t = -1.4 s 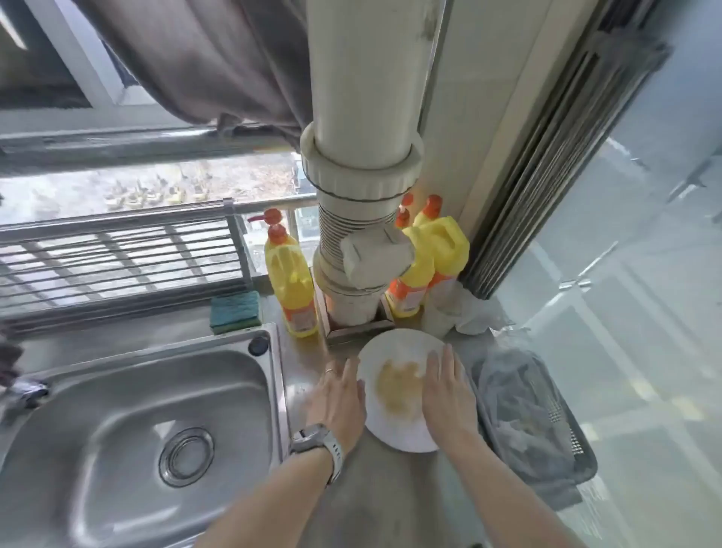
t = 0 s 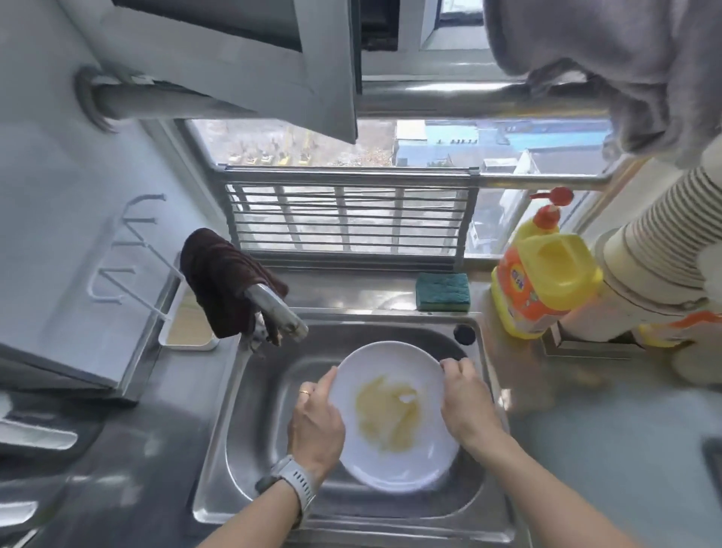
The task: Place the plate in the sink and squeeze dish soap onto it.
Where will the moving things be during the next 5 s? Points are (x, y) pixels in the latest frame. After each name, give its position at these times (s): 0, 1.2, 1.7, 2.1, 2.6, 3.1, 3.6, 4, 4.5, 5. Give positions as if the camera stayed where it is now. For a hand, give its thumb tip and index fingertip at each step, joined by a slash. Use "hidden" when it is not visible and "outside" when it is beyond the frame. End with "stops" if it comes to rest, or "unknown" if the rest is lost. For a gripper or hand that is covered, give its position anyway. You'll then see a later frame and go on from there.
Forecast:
yellow dish soap bottle with red pump: (541, 277) (539, 276) (547, 297) (395, 397) (300, 424) (320, 423) (323, 421) (311, 432) (415, 380) (689, 380)
left hand: (323, 403)/(332, 365) (452, 336)/(459, 329) (540, 251)/(551, 234) (395, 388)/(396, 361) (296, 418)/(286, 407) (317, 403)/(312, 415) (322, 400)/(316, 412) (304, 411)/(301, 420) (418, 332)/(410, 343) (717, 373)/(699, 392)
right hand: (457, 388)/(442, 373) (557, 282)/(577, 270) (579, 264)/(580, 246) (407, 379)/(384, 360) (335, 397)/(341, 379) (319, 450)/(326, 444) (327, 444)/(332, 441) (309, 462)/(328, 450) (437, 477)/(471, 395) outside

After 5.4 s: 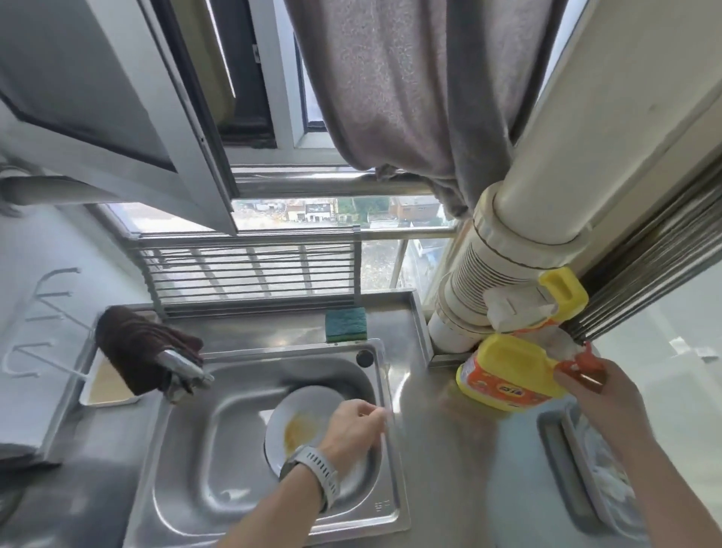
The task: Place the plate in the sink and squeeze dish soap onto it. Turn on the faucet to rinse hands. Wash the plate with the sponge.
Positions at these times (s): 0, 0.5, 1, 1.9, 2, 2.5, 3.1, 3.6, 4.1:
yellow dish soap bottle with red pump: (517, 373) (500, 379) stops
green sponge: (346, 324) (346, 324) (346, 324) (346, 324) (346, 324) (346, 324) (340, 324) (332, 353) (311, 454)
left hand: (383, 413)/(386, 423) (233, 428)/(233, 430) (183, 381)/(186, 388) (194, 392)/(189, 388) (197, 395)/(193, 392) (241, 426)/(244, 428) (277, 436)/(283, 432) (271, 445)/(273, 453) (270, 456)/(264, 454)
right hand: (558, 374)/(574, 360) (334, 439)/(337, 424) (191, 390)/(190, 380) (193, 392)/(195, 386) (196, 396)/(197, 389) (269, 424)/(265, 424) (339, 335)/(338, 306) (329, 372)/(333, 343) (317, 464)/(306, 432)

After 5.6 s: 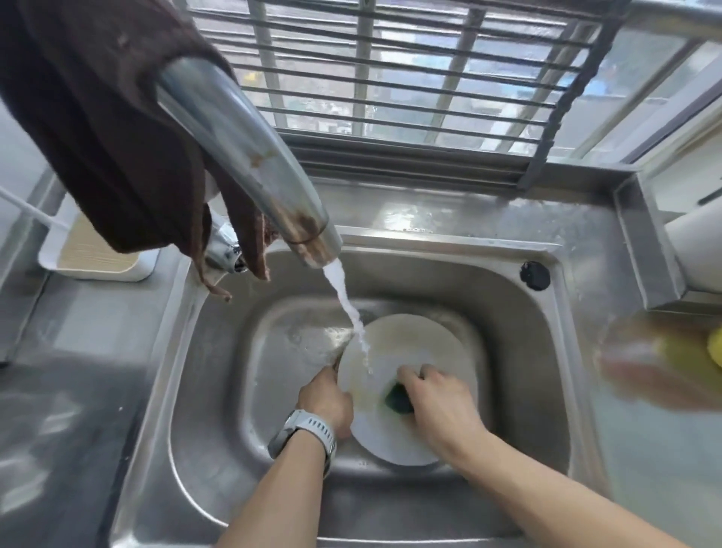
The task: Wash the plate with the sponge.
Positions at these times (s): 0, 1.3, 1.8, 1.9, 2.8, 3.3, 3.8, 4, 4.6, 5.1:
white round plate: (406, 389) (371, 401) (375, 410) (366, 401) (370, 399) (379, 399) (371, 397) (374, 403) (364, 397) (388, 397)
green sponge: (402, 398) (399, 379) (357, 422) (345, 363) (394, 398) (346, 387) (381, 346) (378, 426) (374, 441) (328, 357)
left hand: (345, 393)/(344, 382) (312, 407)/(319, 396) (314, 398)/(318, 384) (313, 400)/(307, 383) (303, 373)/(306, 380) (309, 377)/(309, 383) (298, 378)/(297, 386) (312, 379)/(309, 384) (307, 358)/(304, 363) (288, 320)/(349, 353)
right hand: (409, 403)/(409, 381) (392, 382)/(400, 359) (349, 416)/(354, 381) (342, 374)/(346, 346) (386, 402)/(396, 373) (340, 390)/(343, 356) (376, 347)/(384, 330) (374, 425)/(379, 390) (366, 447)/(365, 402) (315, 365)/(322, 340)

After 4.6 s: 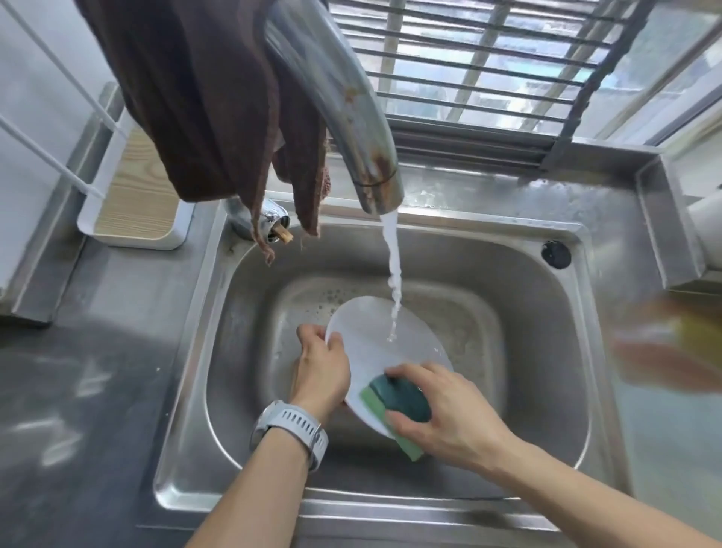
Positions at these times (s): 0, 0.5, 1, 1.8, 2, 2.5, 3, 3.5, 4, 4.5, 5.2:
white round plate: (388, 367) (410, 366) (407, 361) (396, 363) (411, 373) (416, 352) (409, 374) (416, 351) (408, 354) (398, 348) (390, 351)
green sponge: (397, 409) (352, 329) (417, 314) (420, 331) (385, 380) (363, 329) (380, 298) (495, 356) (504, 334) (488, 335) (373, 264)
left hand: (330, 331)/(326, 337) (316, 290)/(370, 328) (360, 303)/(373, 318) (338, 300)/(349, 341) (341, 302)/(358, 339) (328, 297)/(347, 325) (330, 303)/(352, 335) (382, 331)/(394, 323) (353, 364)/(369, 319) (347, 315)/(354, 304) (341, 302)/(357, 335)
right hand: (389, 415)/(387, 374) (340, 337)/(345, 314) (411, 314)/(427, 300) (417, 335)/(424, 309) (377, 388)/(374, 340) (358, 332)/(356, 296) (378, 303)/(383, 266) (488, 317)/(474, 329) (479, 358)/(470, 342) (455, 349)/(479, 312) (362, 261)/(368, 239)

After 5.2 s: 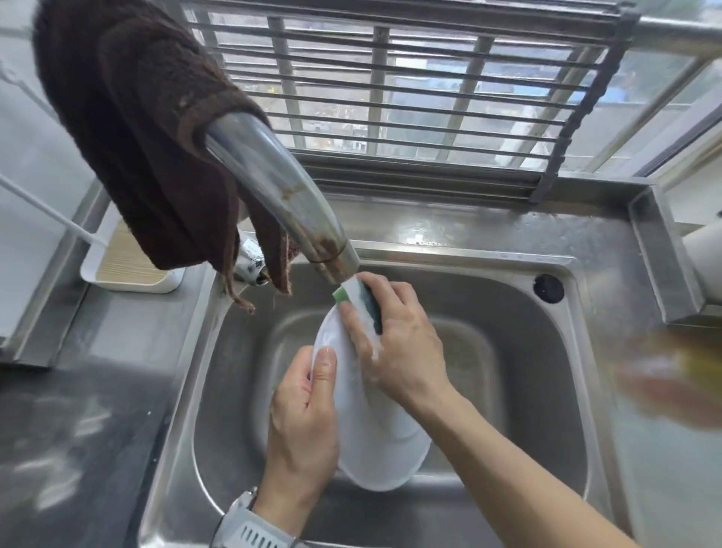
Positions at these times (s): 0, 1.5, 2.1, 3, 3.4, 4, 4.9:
white round plate: (373, 395) (345, 368) (408, 382) (380, 393) (387, 409) (382, 366) (388, 403)
green sponge: (359, 305) (425, 305) (442, 431) (467, 458) (426, 360) (375, 415) (410, 346)
left hand: (325, 345)/(341, 378) (322, 358)/(333, 361) (381, 432)/(418, 395) (313, 367)/(325, 365) (335, 372)/(350, 367) (300, 342)/(326, 337) (322, 358)/(351, 376)
right hand: (347, 303)/(354, 279) (420, 288)/(427, 280) (480, 340)/(412, 359) (425, 410)/(417, 418) (422, 345)/(447, 325) (364, 440)/(361, 375) (397, 350)/(419, 312)

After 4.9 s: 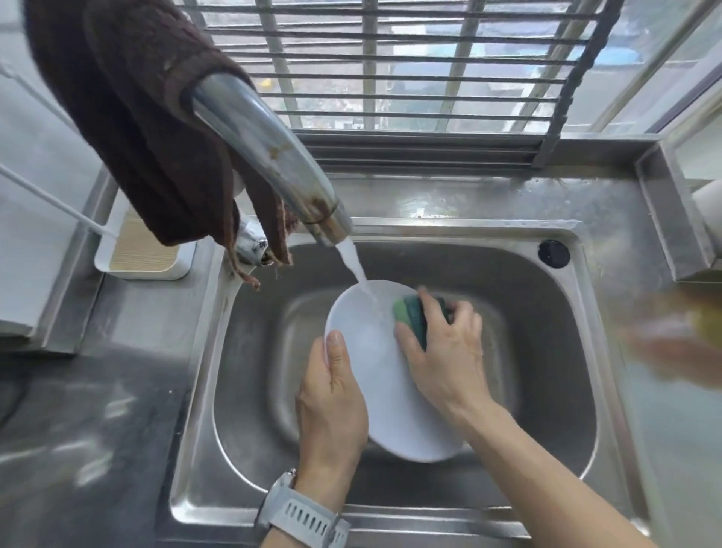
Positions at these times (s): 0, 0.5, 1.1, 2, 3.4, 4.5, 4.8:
white round plate: (396, 371) (371, 378) (393, 361) (359, 369) (321, 358) (404, 343) (376, 324)
green sponge: (416, 319) (402, 389) hidden hidden (486, 339) stops
left hand: (329, 331)/(358, 347) (304, 336)/(326, 341) (340, 339)/(332, 346) (277, 359)/(295, 376) (281, 377)/(260, 350) (331, 289)/(346, 298) (286, 294)/(312, 313)
right hand: (403, 323)/(424, 285) (387, 407)/(388, 353) (451, 319)/(438, 328) (417, 303)/(411, 325) (367, 327)/(351, 314) (493, 379)/(452, 343) (430, 341)/(419, 334)

